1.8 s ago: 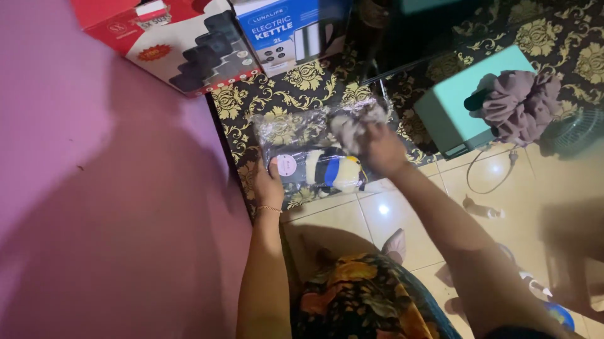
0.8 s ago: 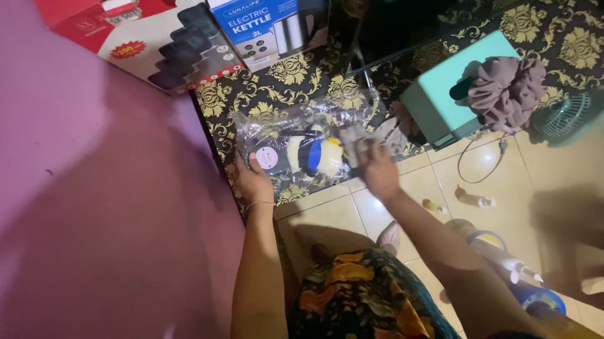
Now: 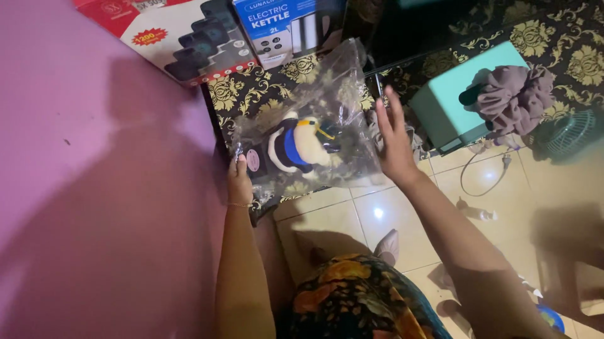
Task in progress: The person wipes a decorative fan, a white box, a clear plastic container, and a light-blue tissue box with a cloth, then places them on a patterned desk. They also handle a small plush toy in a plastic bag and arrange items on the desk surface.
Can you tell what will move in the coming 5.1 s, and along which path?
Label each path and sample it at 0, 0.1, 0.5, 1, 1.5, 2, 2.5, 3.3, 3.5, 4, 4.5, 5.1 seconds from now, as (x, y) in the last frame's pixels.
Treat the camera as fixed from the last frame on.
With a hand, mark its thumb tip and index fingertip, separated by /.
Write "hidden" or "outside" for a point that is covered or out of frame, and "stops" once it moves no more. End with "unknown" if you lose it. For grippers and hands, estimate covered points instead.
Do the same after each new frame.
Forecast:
plush bear in clear plastic bag: (297, 143) (297, 146) (290, 159) (304, 197) (309, 260) (339, 330) (277, 292) (300, 301) (294, 310) (303, 274) (263, 261) (184, 304)
left hand: (241, 156)/(248, 153) (243, 157)/(247, 152) (209, 182)/(224, 150) (256, 191)/(248, 185) (241, 245)/(230, 243) outside outside outside (165, 331)/(131, 316) (163, 283)/(129, 260) (127, 246)/(137, 218) (216, 254)/(255, 242)
right hand: (371, 135)/(366, 106) (360, 132)/(355, 110) (320, 131)/(307, 125) (371, 145)/(351, 120) (452, 192)/(437, 179) outside (462, 194)/(476, 119) outside outside (322, 264)/(322, 254) (228, 274)/(228, 271) outside

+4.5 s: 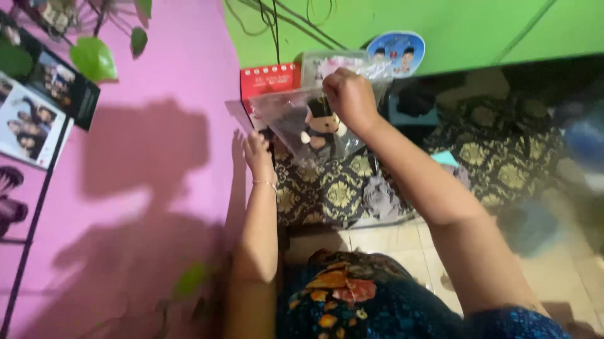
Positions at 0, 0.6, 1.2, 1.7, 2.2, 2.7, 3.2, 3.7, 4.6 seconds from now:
plush bear in clear plastic bag: (321, 127) (292, 130) (274, 100) (268, 96) (265, 91) (285, 96) (275, 88) (275, 88) (297, 86)
clear plastic container with pink print: (330, 68) (330, 68) (330, 68) (330, 68) (330, 68) (330, 68) (346, 81) (345, 79) (360, 76)
left hand: (254, 134)/(257, 130) (270, 179)/(288, 191) (256, 148)/(264, 146) (273, 139)/(285, 127) (275, 133)/(282, 130) (273, 131)/(251, 125) (290, 135)/(295, 136) (318, 142)/(320, 139) (273, 119)/(274, 119)
right hand: (327, 92)/(328, 91) (294, 86)/(293, 82) (264, 52)/(262, 49) (249, 38)/(250, 33) (248, 44)/(246, 40) (332, 93)/(332, 81) (359, 110)/(354, 98) (353, 114)/(353, 100) (330, 96)/(329, 88)

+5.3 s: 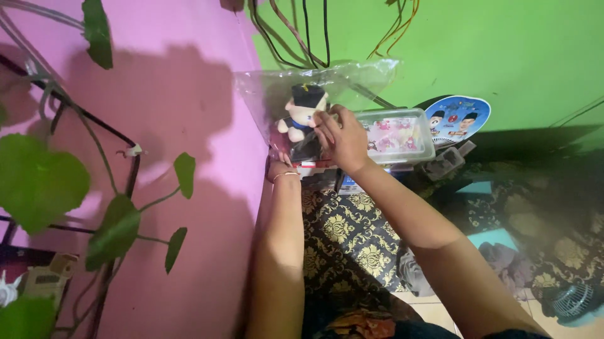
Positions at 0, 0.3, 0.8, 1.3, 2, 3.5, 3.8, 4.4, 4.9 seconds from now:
plush bear in clear plastic bag: (305, 115) (301, 113) (293, 110) (294, 109) (287, 107) (293, 76) stops
mauve ruffled scrunchie: (507, 265) (507, 265) (507, 265) (507, 265) (507, 265) (507, 265) (507, 265) (477, 196) (386, 192)
clear plastic container with pink print: (393, 136) (389, 131) (380, 132) (382, 134) (375, 134) (358, 108) stops
left hand: (266, 156)/(269, 145) (263, 153)/(267, 147) (300, 149)/(296, 138) (302, 150)/(294, 138) (301, 157)/(293, 146) (337, 162)/(335, 153) (348, 182)/(346, 176) (360, 210)/(359, 204) (364, 212)/(363, 206)
right hand: (317, 131)/(318, 112) (348, 130)/(345, 120) (324, 159)/(327, 133) (347, 143)/(344, 131) (391, 147)/(390, 135) (380, 187)/(377, 174) (399, 220)/(401, 203) (442, 223)/(447, 212) (380, 212)/(389, 195)

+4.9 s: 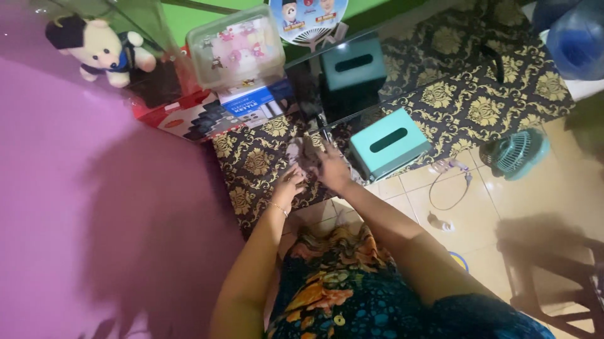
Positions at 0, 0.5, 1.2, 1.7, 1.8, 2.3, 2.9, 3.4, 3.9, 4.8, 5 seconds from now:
light grey cloth: (347, 174) (325, 169) (345, 172) (319, 214) (313, 226) (285, 247) (315, 225) (347, 211) (359, 246) (391, 229) (404, 220)
light-blue tissue box: (389, 144) (389, 144) (389, 144) (346, 143) (339, 142) (334, 168) (306, 179) (315, 178) (321, 179) (333, 184) (329, 186)
mauve ruffled scrunchie: (303, 154) (270, 165) stops
left hand: (299, 174)/(298, 164) (292, 185)/(291, 176) (298, 182)/(290, 172) (306, 173)/(297, 153) (301, 180)/(293, 156) (284, 211)/(273, 191) (271, 221)/(264, 194) (279, 210)/(284, 195) (269, 217)/(294, 200) (359, 227)/(309, 189) (336, 222)/(301, 188)
right hand: (312, 170)/(315, 146) (334, 176)/(333, 162) (348, 175)/(356, 154) (329, 207)/(336, 189) (326, 209)/(327, 189) (311, 227)/(280, 199) (323, 226)/(326, 203) (361, 205)/(367, 180) (370, 233)/(361, 213) (364, 218)/(401, 196) (398, 200)/(436, 189)

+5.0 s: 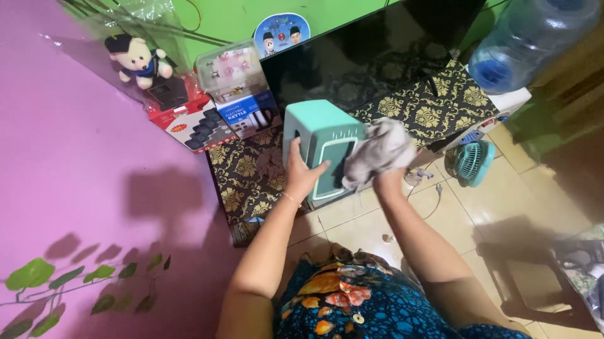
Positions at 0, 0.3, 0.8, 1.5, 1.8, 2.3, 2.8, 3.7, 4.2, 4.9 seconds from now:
light grey cloth: (379, 152) (342, 153) (334, 163) (362, 127) (345, 135) (334, 120) (393, 122) (395, 123) (361, 133) (348, 162)
light-blue tissue box: (323, 149) (309, 152) (303, 153) (309, 160) (304, 158) (305, 162) (309, 163) (307, 151) (299, 143) (312, 134)
left hand: (328, 163)/(300, 138) (327, 181)/(311, 151) (320, 187)/(303, 155) (294, 168)/(292, 158) (290, 168)/(289, 154) (288, 172)/(284, 154) (287, 175)/(289, 159) (285, 163)/(288, 148) (292, 159)/(290, 150) (296, 152)/(282, 148)
right hand: (375, 144)/(402, 129) (336, 171)/(338, 138) (332, 179)/(340, 141) (356, 145)/(364, 122) (339, 137)/(339, 125) (338, 141)/(336, 109) (393, 113)/(396, 102) (403, 122)/(395, 120) (357, 130)/(358, 123) (354, 140)/(362, 136)

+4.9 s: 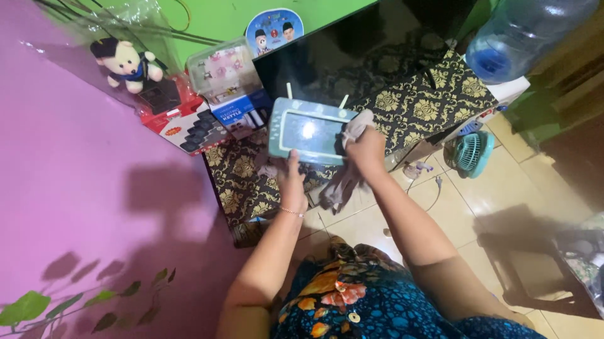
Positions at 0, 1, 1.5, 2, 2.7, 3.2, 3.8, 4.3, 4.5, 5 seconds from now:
light grey cloth: (347, 160) (373, 147) (334, 137) (328, 142) (339, 173) (323, 141) (336, 144) (353, 129) (373, 114) (367, 157)
light-blue tissue box: (310, 134) (319, 147) (312, 156) (305, 159) (305, 155) (284, 133) (285, 149) (284, 150) (266, 156) (298, 161)
left hand: (294, 153)/(279, 149) (325, 166)/(308, 152) (310, 169)/(296, 150) (302, 160)/(286, 151) (283, 152)/(277, 155) (269, 137)/(263, 139) (255, 148)/(254, 138) (250, 162)/(253, 156) (233, 173)/(245, 169) (283, 170)/(285, 174)
right hand: (352, 138)/(360, 134) (369, 142)/(371, 130) (341, 156)/(337, 134) (339, 173)/(329, 152) (334, 180)/(335, 157) (324, 182)/(322, 163) (323, 135)/(320, 127) (355, 127)/(354, 119) (372, 116)/(372, 102) (371, 155)/(369, 143)

